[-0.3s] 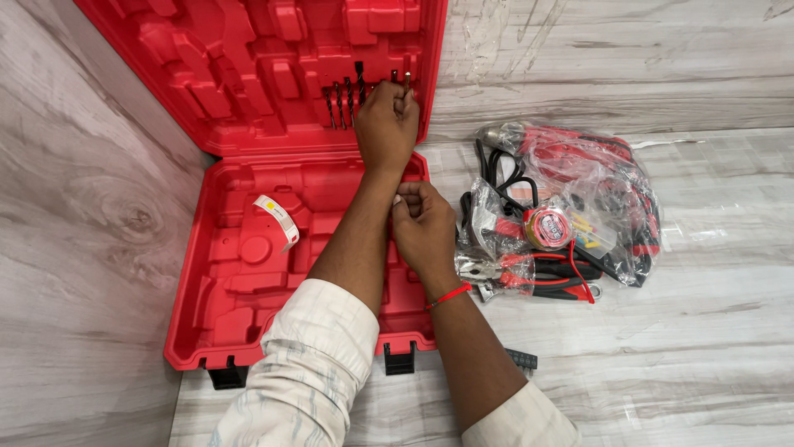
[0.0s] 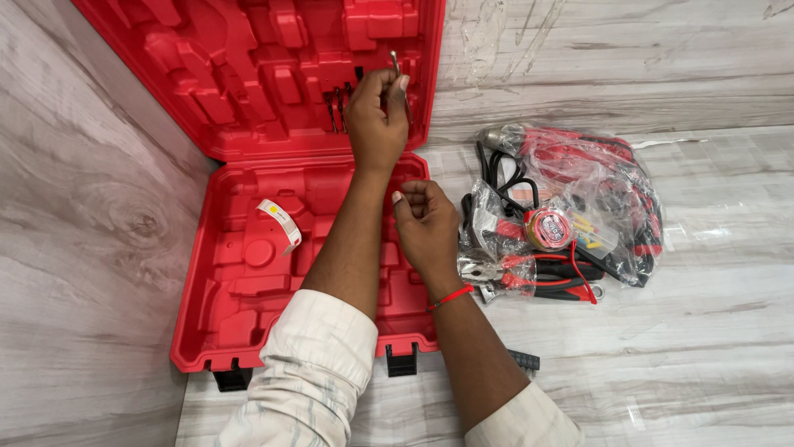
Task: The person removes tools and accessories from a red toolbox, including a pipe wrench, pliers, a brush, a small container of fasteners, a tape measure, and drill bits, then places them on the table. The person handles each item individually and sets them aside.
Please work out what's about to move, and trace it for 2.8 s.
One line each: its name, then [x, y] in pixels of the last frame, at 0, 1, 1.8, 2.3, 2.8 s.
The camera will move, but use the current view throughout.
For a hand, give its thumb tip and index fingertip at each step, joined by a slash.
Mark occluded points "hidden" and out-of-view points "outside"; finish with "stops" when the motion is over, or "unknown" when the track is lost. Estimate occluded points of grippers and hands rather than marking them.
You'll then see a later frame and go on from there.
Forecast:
silver masonry drill bit: [402, 87] [588, 202] [528, 322] stops
left hand: [407, 81]/[403, 89] [501, 279]/[501, 255] [475, 275]/[455, 278] [471, 283]/[451, 285] [469, 276]/[449, 279]
right hand: [396, 194]/[402, 189] [590, 220]/[571, 209] [523, 319]/[528, 314] [520, 330]/[523, 315] [596, 277]/[582, 272]

